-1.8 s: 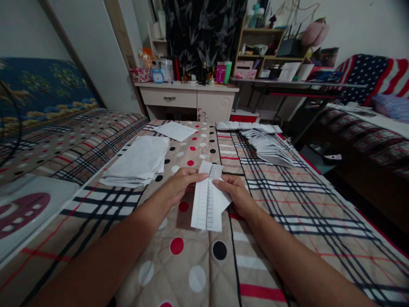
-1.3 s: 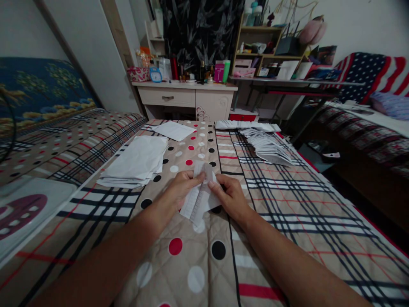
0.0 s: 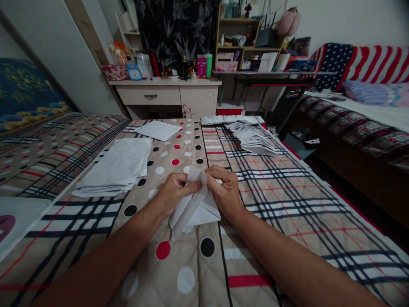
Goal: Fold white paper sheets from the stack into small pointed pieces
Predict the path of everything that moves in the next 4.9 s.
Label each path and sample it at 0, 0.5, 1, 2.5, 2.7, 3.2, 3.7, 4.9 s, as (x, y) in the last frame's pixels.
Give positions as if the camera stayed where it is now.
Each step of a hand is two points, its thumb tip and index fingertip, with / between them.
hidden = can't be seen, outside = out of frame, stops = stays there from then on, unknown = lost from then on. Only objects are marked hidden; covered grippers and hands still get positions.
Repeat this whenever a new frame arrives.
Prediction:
folded white paper sheet: (195, 203) (186, 206) (199, 173) (192, 173) (195, 166) (195, 177) (195, 176) (195, 172)
left hand: (206, 188)/(202, 185) (201, 190)/(198, 188) (190, 176)/(187, 168) (174, 158)/(181, 170) (175, 165)/(178, 164) (173, 178)/(180, 183) (185, 185)/(192, 185) (187, 172)/(183, 173)
right hand: (205, 176)/(204, 187) (196, 179)/(203, 183) (214, 162)/(217, 168) (210, 167)/(210, 168) (217, 163)/(213, 163) (219, 179)/(211, 184) (213, 183)/(211, 186) (209, 174)/(214, 176)

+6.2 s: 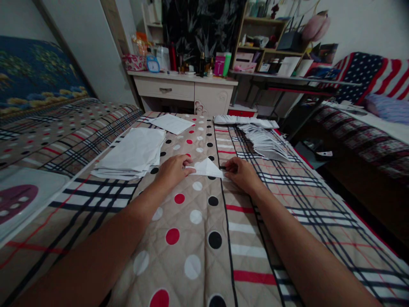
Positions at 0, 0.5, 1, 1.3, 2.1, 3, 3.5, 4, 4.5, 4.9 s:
folded white paper sheet: (206, 169) (207, 167) (207, 156) (202, 156) (223, 151) (209, 155) (202, 152) (199, 156) (205, 147) (196, 153)
left hand: (193, 171)/(192, 164) (197, 172)/(191, 170) (203, 159)/(198, 160) (211, 165)/(207, 167) (208, 163)/(203, 164) (189, 155)/(186, 161) (213, 167)/(210, 169) (184, 147)/(181, 157) (196, 159)/(194, 144) (197, 160)/(191, 135)
right hand: (227, 174)/(225, 168) (220, 174)/(222, 167) (215, 166)/(217, 172) (211, 167)/(213, 175) (212, 165)/(212, 173) (226, 166)/(230, 181) (212, 169)/(208, 183) (211, 174)/(213, 189) (221, 165)/(217, 179) (218, 168)/(216, 183)

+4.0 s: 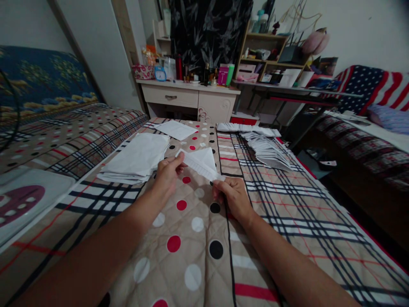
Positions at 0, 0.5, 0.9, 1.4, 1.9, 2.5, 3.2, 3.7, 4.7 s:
folded white paper sheet: (203, 163) (208, 154) (199, 160) (194, 168) (205, 185) (219, 180) (212, 176) (212, 181) (214, 188)
left hand: (188, 153)/(184, 163) (199, 166)/(198, 151) (201, 167)/(195, 142) (191, 160)/(193, 155) (203, 174)/(206, 168) (203, 182)/(216, 186) (211, 180)/(208, 179) (213, 183)/(210, 166) (210, 179)/(212, 181)
right hand: (214, 181)/(215, 196) (224, 173)/(219, 186) (221, 176)/(219, 190) (209, 181)/(206, 195) (211, 186)/(209, 172) (224, 181)/(223, 170) (225, 172)/(222, 167) (218, 174)/(217, 178) (215, 177)/(217, 184)

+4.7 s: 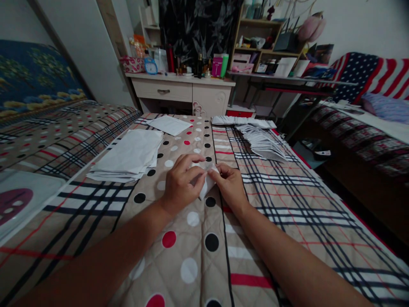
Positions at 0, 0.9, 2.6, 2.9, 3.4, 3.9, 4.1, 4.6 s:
folded white paper sheet: (208, 182) (205, 184) (204, 175) (209, 171) (209, 180) stops
left hand: (203, 173)/(206, 175) (210, 173)/(207, 171) (201, 170)/(204, 172) (197, 172)/(199, 166) (212, 173)/(211, 161) (207, 167)/(208, 169) (205, 165)/(207, 167) (207, 173)/(210, 173)
right hand: (209, 171)/(212, 178) (212, 169)/(211, 177) (216, 168)/(213, 171) (222, 162)/(222, 170) (216, 163)/(215, 168) (218, 162)/(218, 171) (214, 165)/(218, 173) (211, 171)/(217, 170)

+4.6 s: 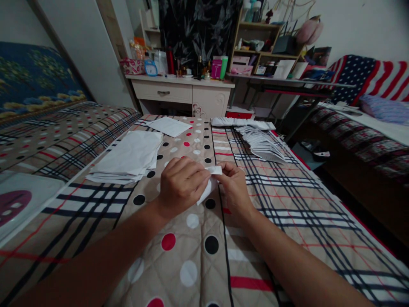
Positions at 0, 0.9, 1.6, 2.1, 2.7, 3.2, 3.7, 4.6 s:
folded white paper sheet: (210, 184) (205, 189) (202, 161) (204, 170) (204, 180) (206, 179) (203, 185) (209, 186)
left hand: (207, 175)/(210, 175) (211, 172)/(208, 175) (206, 168)/(203, 167) (206, 170)/(200, 169) (207, 172)/(202, 172) (203, 167)/(202, 158) (208, 171)/(208, 171) (203, 171)/(200, 177)
right hand: (211, 173)/(217, 171) (212, 168)/(212, 176) (210, 174)/(210, 164) (212, 170)/(214, 171) (213, 171)/(218, 177) (214, 171)/(223, 176) (205, 175)/(213, 171) (214, 169)/(215, 177)

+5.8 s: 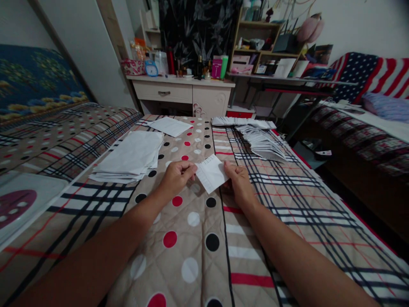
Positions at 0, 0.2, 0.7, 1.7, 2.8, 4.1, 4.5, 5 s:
folded white paper sheet: (212, 173) (214, 182) (204, 170) (203, 180) (205, 181) (206, 181) (206, 184) (204, 179)
left hand: (199, 168)/(196, 179) (201, 171)/(195, 183) (198, 165)/(199, 167) (204, 178)/(203, 165) (188, 189)/(200, 183) (191, 179)/(199, 173) (199, 194)/(210, 173) (198, 185)/(204, 175)
right hand: (223, 161)/(224, 180) (215, 168)/(220, 178) (210, 173)/(210, 167) (208, 188)/(208, 187) (219, 189)/(214, 181) (215, 191)/(214, 185) (217, 191)/(211, 180) (214, 188)/(209, 182)

